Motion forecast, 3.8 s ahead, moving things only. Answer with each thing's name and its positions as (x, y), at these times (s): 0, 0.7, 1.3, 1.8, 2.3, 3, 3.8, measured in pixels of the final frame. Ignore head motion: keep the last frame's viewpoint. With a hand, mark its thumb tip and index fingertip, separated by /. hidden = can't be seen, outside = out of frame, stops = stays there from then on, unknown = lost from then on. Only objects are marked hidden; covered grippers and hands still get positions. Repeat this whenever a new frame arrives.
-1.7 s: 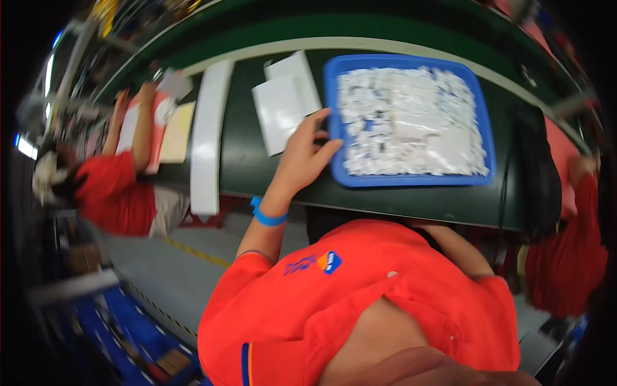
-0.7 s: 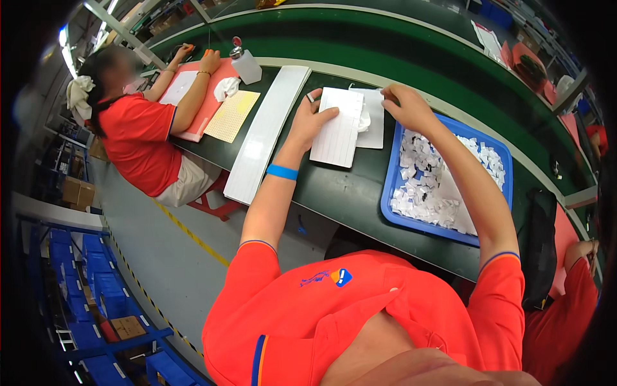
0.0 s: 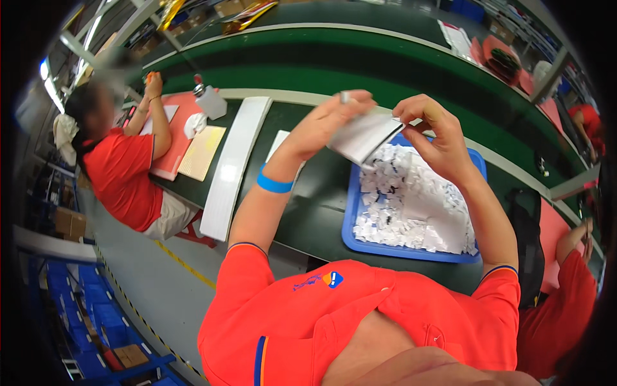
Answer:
white gridded sheet of adhesive pads with loose backing: (365, 136) (450, 212) (455, 181) (453, 171) (444, 164) (426, 173) (432, 157)
small white-backed black foam pad: (344, 97) (452, 135) (445, 144) (432, 151) (432, 126) (416, 122) (422, 119)
left hand: (356, 107)/(363, 99) (465, 162)/(463, 155) (460, 171)/(458, 163) (456, 173)/(461, 162) (451, 158)/(452, 142) (435, 170)/(438, 124) (439, 156)/(444, 113)
right hand: (408, 129)/(407, 121) (473, 151)/(477, 146) (482, 153)/(479, 162) (482, 154)/(478, 164) (481, 169)/(479, 176) (460, 162)/(452, 165) (464, 146)/(450, 152)

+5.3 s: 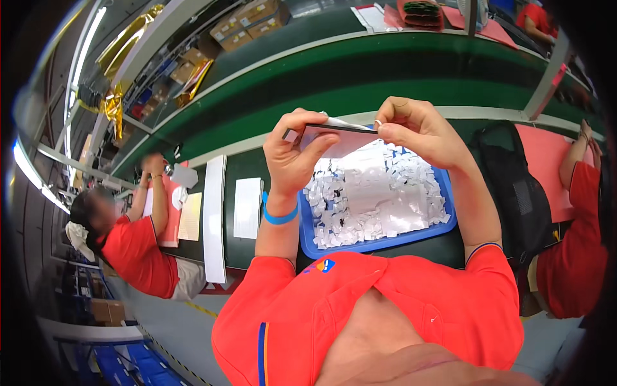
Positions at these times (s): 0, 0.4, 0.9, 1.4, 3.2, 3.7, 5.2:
white gridded sheet of adhesive pads with loose backing: (342, 138) (349, 144) (353, 152) (355, 167) (345, 177) (354, 184) (322, 145)
small white-backed black foam pad: (290, 136) (294, 147) (300, 155) (301, 161) (329, 129) (351, 125) (300, 113)
small white-backed black foam pad: hidden hidden hidden hidden (353, 124) (368, 124) (261, 249)
left hand: (334, 137)/(317, 117) (344, 152)/(329, 129) (349, 159)/(338, 139) (347, 174)/(338, 150) (354, 157)/(354, 113) (369, 161)/(374, 124) (321, 123)/(307, 98)
right hand: (380, 133)/(384, 133) (381, 138)/(384, 145) (378, 138)/(384, 150) (376, 155)/(378, 171) (388, 120)/(383, 110) (378, 125)/(375, 117) (274, 245)/(265, 241)

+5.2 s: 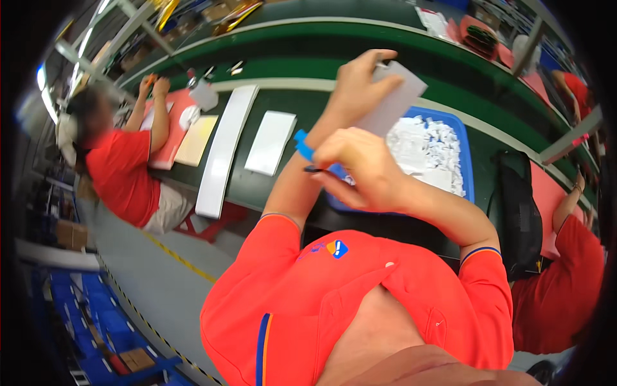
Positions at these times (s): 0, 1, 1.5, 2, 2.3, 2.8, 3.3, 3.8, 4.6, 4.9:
white gridded sheet of adhesive pads with loose backing: (390, 99) (375, 148) (314, 161) (276, 158) (301, 138) (359, 111) (394, 116) (393, 112) (398, 110) (406, 97)
blue plastic tray of paper scraps: (405, 162) (405, 162) (405, 162) (398, 171) stops
small white-backed black foam pad: (383, 64) (375, 93) (303, 116) (266, 121) (299, 95) (349, 65) (384, 71) (385, 66) (398, 74) (369, 59)
small white-backed black foam pad: (312, 170) (253, 228) (406, 127) (469, 125) (473, 123) (470, 90) (426, 65) (427, 63) (432, 64) (426, 54)
left hand: (399, 80)/(392, 55) (393, 117)/(382, 104) (318, 127)/(319, 124) (279, 128)/(280, 125) (308, 103)/(314, 100) (367, 78)/(367, 75) (404, 88)/(399, 77) (408, 90)/(401, 74) (420, 95)/(415, 74) (401, 88)/(392, 65)
right hand: (326, 170)/(326, 160) (264, 230)/(257, 226) (413, 137)/(413, 129) (462, 137)/(472, 126) (468, 147)/(477, 128) (469, 112)/(475, 96) (430, 98)/(430, 73) (435, 93)/(435, 69) (446, 100)/(445, 73) (438, 91)/(438, 65)

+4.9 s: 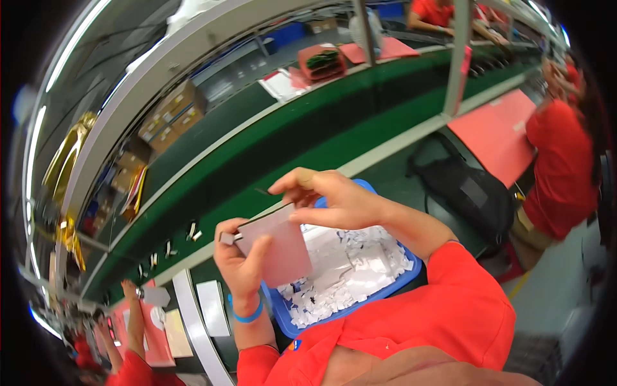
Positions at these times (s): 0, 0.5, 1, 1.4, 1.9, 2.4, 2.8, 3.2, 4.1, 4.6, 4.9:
white gridded sheet of adhesive pads with loose backing: (277, 246) (283, 246) (284, 251) (282, 248) (282, 246) (283, 247) (287, 242) (286, 244) (252, 264) (249, 261) (243, 255)
small white-backed black foam pad: (227, 238) (225, 239) (225, 237) (227, 235) (227, 234) (226, 233) (226, 233) (226, 237) (229, 227) stops
small white-backed black foam pad: (262, 191) (261, 190) (258, 191) (258, 193) (255, 193) (255, 191) (256, 190) (265, 187) (288, 179) (294, 173) (300, 171)
left hand: (269, 238)/(247, 224) (262, 238)/(244, 229) (267, 240)/(246, 233) (266, 237)/(243, 235) (266, 234)/(242, 228) (267, 236)/(244, 229) (266, 236)/(245, 229) (266, 236)/(242, 231) (234, 234)/(238, 223) (231, 229)/(240, 221) (223, 230)/(236, 222)

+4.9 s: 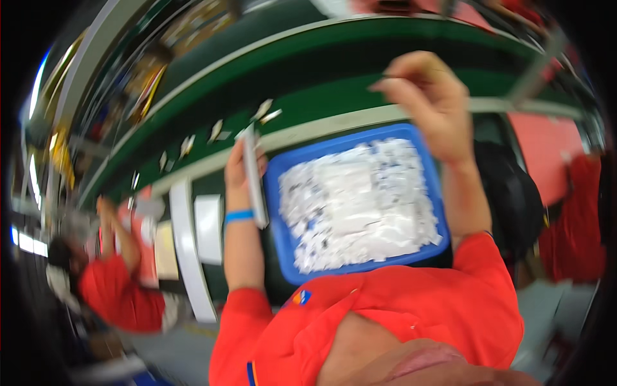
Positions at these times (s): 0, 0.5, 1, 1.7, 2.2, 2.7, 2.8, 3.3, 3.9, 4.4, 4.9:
white gridded sheet of adhesive pads with loose backing: (255, 176) (277, 171) (278, 172) (276, 174) (277, 175) (277, 174) (278, 174) (281, 176) (284, 180) (279, 177) (280, 176)
small white-backed black foam pad: (248, 142) (239, 146) (240, 144) (241, 144) (240, 144) (241, 143) (241, 143) (242, 143) (246, 142) (243, 112) (280, 102)
small white-backed black foam pad: (374, 88) (237, 126) (263, 112) (279, 107) (282, 106) (288, 107) (291, 106) (317, 96) stops
left hand: (237, 143)/(254, 136) (258, 138)/(270, 131) (258, 137)/(269, 133) (260, 138)/(267, 136) (262, 138)/(268, 137) (262, 137)/(269, 136) (262, 137)/(268, 136) (268, 140)/(269, 136) (283, 144)/(278, 136) (275, 143)/(274, 137) (270, 139)/(269, 136)
right hand: (387, 86)/(388, 79) (283, 97)/(288, 96) (284, 95)/(289, 96) (295, 96)/(300, 95) (305, 95)/(314, 88) (314, 91)/(311, 89) (316, 90)/(314, 88) (323, 106)/(338, 111) (272, 125)/(273, 120) (259, 104)/(261, 99) (287, 97)/(293, 97)

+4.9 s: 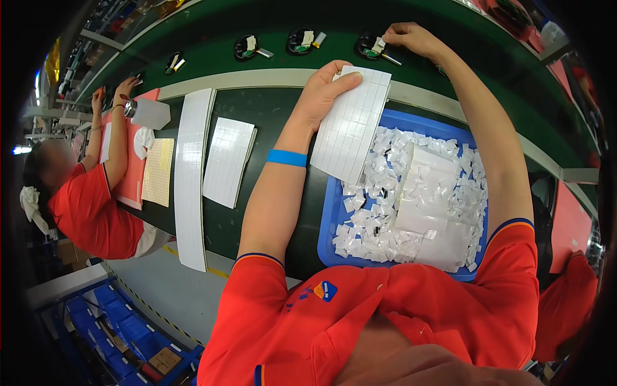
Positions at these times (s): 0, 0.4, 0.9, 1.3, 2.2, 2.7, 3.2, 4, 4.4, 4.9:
small white-backed black foam pad: (381, 41) (389, 47) (395, 52) (403, 53) (442, 63) (442, 63) hidden hidden hidden hidden
small white-backed black foam pad: hidden hidden hidden hidden hidden (401, 98) (388, 39) (399, 50) (405, 51) (417, 55)
left hand: (360, 77)/(356, 72) (360, 78)/(357, 72) (361, 78)/(357, 72) (362, 78)/(357, 73) (374, 88)/(368, 79) (381, 91)/(373, 87) (356, 80)/(355, 79) (361, 80)/(360, 79) stops
right hand: (384, 39)/(387, 42) (390, 43)/(396, 47) (400, 47)/(415, 49) (414, 51)/(414, 49) (426, 113)/(445, 125) (412, 97)/(418, 99) (391, 32)/(390, 32) (397, 49)/(401, 45) (411, 51)/(412, 48) (429, 43)/(431, 48)

